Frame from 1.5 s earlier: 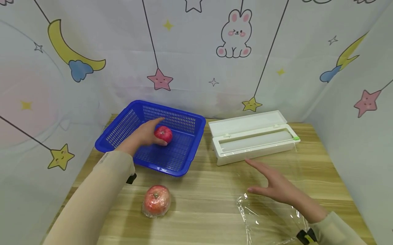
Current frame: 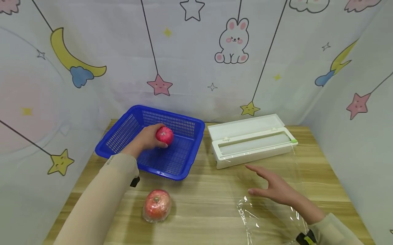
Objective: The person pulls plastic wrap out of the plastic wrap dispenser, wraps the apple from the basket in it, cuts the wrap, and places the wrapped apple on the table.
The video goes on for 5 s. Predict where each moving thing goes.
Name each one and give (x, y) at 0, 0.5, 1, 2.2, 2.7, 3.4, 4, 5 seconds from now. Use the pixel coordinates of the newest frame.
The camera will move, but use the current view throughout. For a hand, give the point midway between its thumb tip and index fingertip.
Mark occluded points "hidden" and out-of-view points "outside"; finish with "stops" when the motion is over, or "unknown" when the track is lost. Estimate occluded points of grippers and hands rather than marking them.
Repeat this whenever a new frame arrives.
red apple: (165, 135) (177, 132) (211, 153) (240, 168) (245, 171) (251, 172) (269, 184) (282, 192)
left hand: (163, 135) (178, 132) (209, 152) (237, 165) (240, 170) (246, 171) (266, 183) (278, 193)
right hand: (242, 176) (241, 172) (238, 162) (238, 162) (243, 165) (252, 166) (269, 177) (278, 183)

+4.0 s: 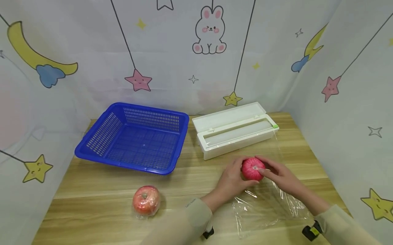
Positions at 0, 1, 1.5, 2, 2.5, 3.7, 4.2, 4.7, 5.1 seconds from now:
red apple: (253, 169) (265, 176) stops
clear plastic wrap sheet: (262, 191) (262, 191) (262, 191) (262, 191) (262, 191) (258, 189) (258, 185) (261, 178) (260, 173)
left hand: (250, 169) (262, 177) (259, 176) (251, 203) (240, 229) (239, 221) (238, 205) (236, 188) (234, 177)
right hand: (252, 163) (262, 168) (260, 166) (274, 180) (283, 209) (285, 215) (284, 209) (287, 187) (283, 170)

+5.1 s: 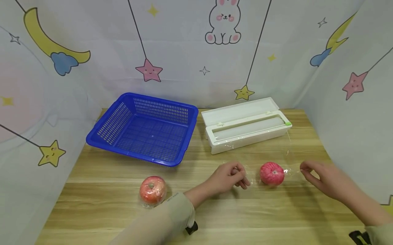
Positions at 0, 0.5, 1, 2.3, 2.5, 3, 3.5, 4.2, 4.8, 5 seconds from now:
red apple: (271, 174) (271, 174) (271, 174) (273, 174) (273, 174) (273, 174) (274, 173) (270, 167) (268, 164) (266, 161)
clear plastic wrap sheet: (270, 171) (264, 168) (261, 170) (276, 170) (276, 171) (275, 171) (275, 170) (271, 164) (268, 161) (266, 158)
left hand: (241, 174) (234, 167) (229, 173) (267, 165) (266, 165) (266, 164) (267, 169) (262, 168) (260, 164) (259, 161)
right hand: (294, 170) (283, 160) (276, 163) (290, 154) (282, 157) (273, 172) (272, 172) (267, 167) (265, 162) (264, 160)

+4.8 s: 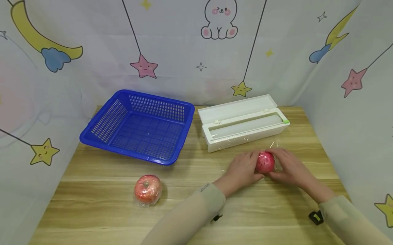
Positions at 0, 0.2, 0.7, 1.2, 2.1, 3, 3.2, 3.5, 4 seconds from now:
red apple: (265, 163) (263, 159) (263, 156) (262, 151) (262, 147) stops
clear plastic wrap sheet: (265, 160) (263, 157) (263, 154) (262, 150) (262, 146) (264, 144) (264, 145) (265, 144) (267, 144)
left hand: (257, 163) (256, 160) (255, 157) (256, 152) (257, 145) stops
right hand: (262, 161) (261, 158) (259, 155) (259, 150) (257, 147) (259, 144) (259, 145) (263, 145) (279, 145)

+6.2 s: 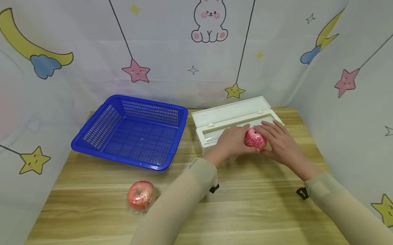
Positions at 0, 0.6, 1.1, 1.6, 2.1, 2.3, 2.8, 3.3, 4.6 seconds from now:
red apple: (255, 139) (257, 139) (258, 139) (260, 135) (262, 133) (263, 130) (258, 111) (255, 95) (280, 63)
clear plastic wrap sheet: (255, 139) (258, 139) (259, 139) (261, 135) (262, 133) (263, 130) (258, 115) (255, 101) (277, 73)
left hand: (250, 138) (248, 136) (249, 135) (250, 134) (250, 132) (250, 130) (246, 117) (244, 101) (265, 72)
right hand: (253, 139) (253, 138) (254, 136) (256, 134) (258, 133) (258, 130) (253, 114) (251, 98) (276, 68)

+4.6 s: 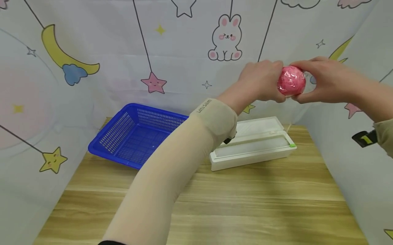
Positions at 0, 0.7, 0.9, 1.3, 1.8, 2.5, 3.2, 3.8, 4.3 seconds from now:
red apple: (291, 81) (310, 97) (319, 118) (326, 164) (305, 199) (282, 198) (278, 193) (275, 185) (272, 180)
clear plastic wrap sheet: (288, 90) (305, 105) (316, 121) (324, 163) (296, 188) (280, 190) (279, 189) (279, 184) (272, 180)
left hand: (277, 88) (293, 106) (300, 125) (307, 167) (292, 199) (274, 197) (270, 189) (265, 180) (263, 172)
right hand: (287, 86) (303, 103) (309, 123) (315, 165) (297, 196) (278, 195) (280, 196) (292, 187) (272, 181)

